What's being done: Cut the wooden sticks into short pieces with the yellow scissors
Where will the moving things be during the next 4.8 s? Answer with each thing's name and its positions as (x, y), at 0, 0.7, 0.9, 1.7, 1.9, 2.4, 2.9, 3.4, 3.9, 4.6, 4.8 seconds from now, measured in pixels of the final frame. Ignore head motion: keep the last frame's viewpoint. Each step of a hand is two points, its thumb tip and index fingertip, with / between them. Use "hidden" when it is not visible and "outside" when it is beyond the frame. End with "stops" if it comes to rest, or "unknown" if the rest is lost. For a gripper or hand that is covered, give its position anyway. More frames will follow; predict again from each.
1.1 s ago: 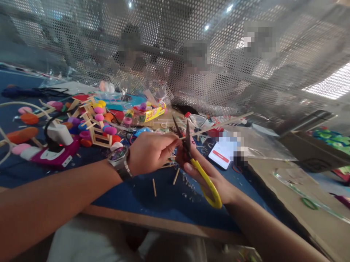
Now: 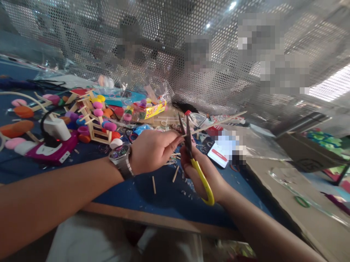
long thin wooden stick: (213, 124) (217, 120) (218, 119) (220, 122) (213, 115) (213, 120) (211, 119) (208, 120) (204, 121) (199, 122) (199, 122)
left hand: (182, 140)/(174, 146) (178, 138)/(174, 143) (178, 138)/(176, 143) (179, 139)/(176, 148) (177, 135)/(172, 145) (178, 136)/(171, 149) (178, 136)/(168, 150) stops
right hand: (181, 167)/(181, 160) (177, 162)/(177, 153) (177, 163)/(177, 152) (177, 162)/(174, 145) (179, 159)/(174, 148) (185, 157)/(176, 152) (185, 157)/(178, 156) (183, 158)/(178, 157) (182, 159)/(175, 156) (177, 158)/(176, 161) (176, 159)/(177, 161)

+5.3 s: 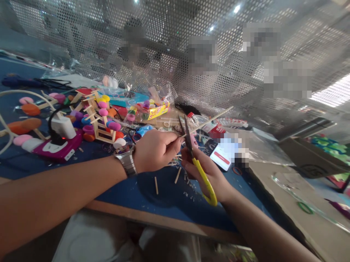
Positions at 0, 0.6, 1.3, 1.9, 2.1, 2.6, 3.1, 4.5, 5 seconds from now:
long thin wooden stick: (207, 122) (210, 120) (213, 120) (212, 122) (211, 124) (217, 121) (217, 121) (217, 120) (213, 114)
left hand: (182, 140)/(171, 152) (183, 140)/(175, 148) (182, 139)/(174, 149) (181, 137)/(171, 149) (182, 138)/(173, 149) (181, 135)/(175, 150) (184, 140)/(179, 141) (188, 132)/(182, 149) (184, 129)/(177, 145)
right hand: (178, 161)/(182, 161) (179, 160)/(183, 157) (186, 157)/(180, 155) (183, 156)/(181, 159) (182, 156)/(182, 161) (180, 157)/(182, 158) (180, 157)/(186, 160) (179, 159)/(185, 159) (187, 155)/(182, 151)

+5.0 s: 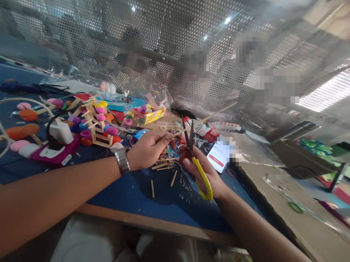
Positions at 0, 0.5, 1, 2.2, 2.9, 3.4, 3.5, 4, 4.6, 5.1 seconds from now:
yellow-handled scissors: (194, 159) (191, 159) (192, 158) (198, 154) (189, 158) (187, 159) (187, 158) (189, 157) (188, 159) (186, 158)
long thin wooden stick: (205, 120) (206, 122) (206, 126) (200, 129) (198, 121) (198, 120) (183, 121) (178, 168) stops
short wooden stick piece: hidden hidden hidden hidden (178, 143) (178, 142) (179, 142) (173, 136) stops
left hand: (178, 134)/(173, 149) (180, 136)/(173, 152) (177, 139)/(171, 153) (177, 134)/(170, 148) (179, 144)/(177, 151) (178, 144)/(175, 151) (178, 144)/(175, 151) (173, 138)/(170, 146) stops
right hand: (182, 158)/(178, 155) (180, 159)/(175, 156) (176, 159)/(171, 153) (182, 155)/(178, 146) (175, 164)/(168, 155) (175, 168)/(169, 158) (174, 168)/(169, 156) (174, 163)/(170, 152) stops

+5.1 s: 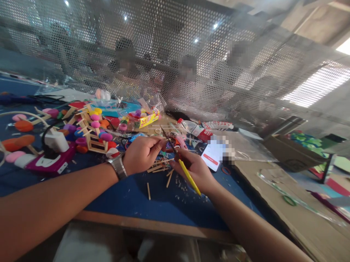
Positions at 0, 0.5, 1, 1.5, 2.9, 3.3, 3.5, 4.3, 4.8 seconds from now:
left hand: (165, 142)/(163, 152) (165, 141)/(163, 152) (165, 142)/(163, 152) (166, 146)/(169, 152) (165, 146)/(168, 155) (168, 144)/(165, 152) (167, 143)/(166, 151) (168, 145)/(167, 152) (168, 145)/(172, 151)
right hand: (167, 163)/(166, 154) (168, 164)/(166, 153) (168, 164)/(167, 154) (173, 160)/(170, 147) (175, 159)/(171, 145) stops

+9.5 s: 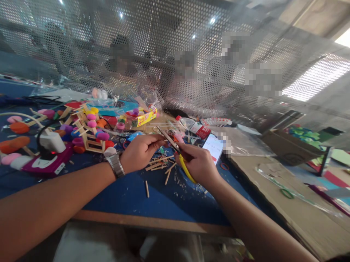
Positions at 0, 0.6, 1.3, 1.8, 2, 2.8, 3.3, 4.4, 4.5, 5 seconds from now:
yellow-handled scissors: (180, 154) (188, 145) (187, 145) (183, 145) (184, 144) (181, 147) (181, 147) (188, 151) (189, 149) (186, 151)
long thin wooden stick: (172, 167) (172, 167) (172, 167) (172, 167) (172, 167) (174, 162) (171, 163) (173, 147) (173, 147) (177, 138)
left hand: (165, 141)/(167, 147) (169, 166)/(166, 167) (169, 167)/(164, 170) (169, 176)/(172, 169) (168, 174)/(169, 170) (164, 171)/(160, 169) (158, 170)/(155, 169) (171, 156)/(164, 159) (171, 156)/(164, 159) (169, 162)/(160, 163)
right hand: (176, 154)/(171, 145) (175, 144)/(176, 138) (175, 144)/(176, 135) (173, 145)/(173, 137) (173, 146)/(173, 137) (172, 147)/(172, 139) (172, 148)/(172, 140) (167, 152)/(176, 151) (168, 151)/(176, 150) (166, 154)/(174, 150)

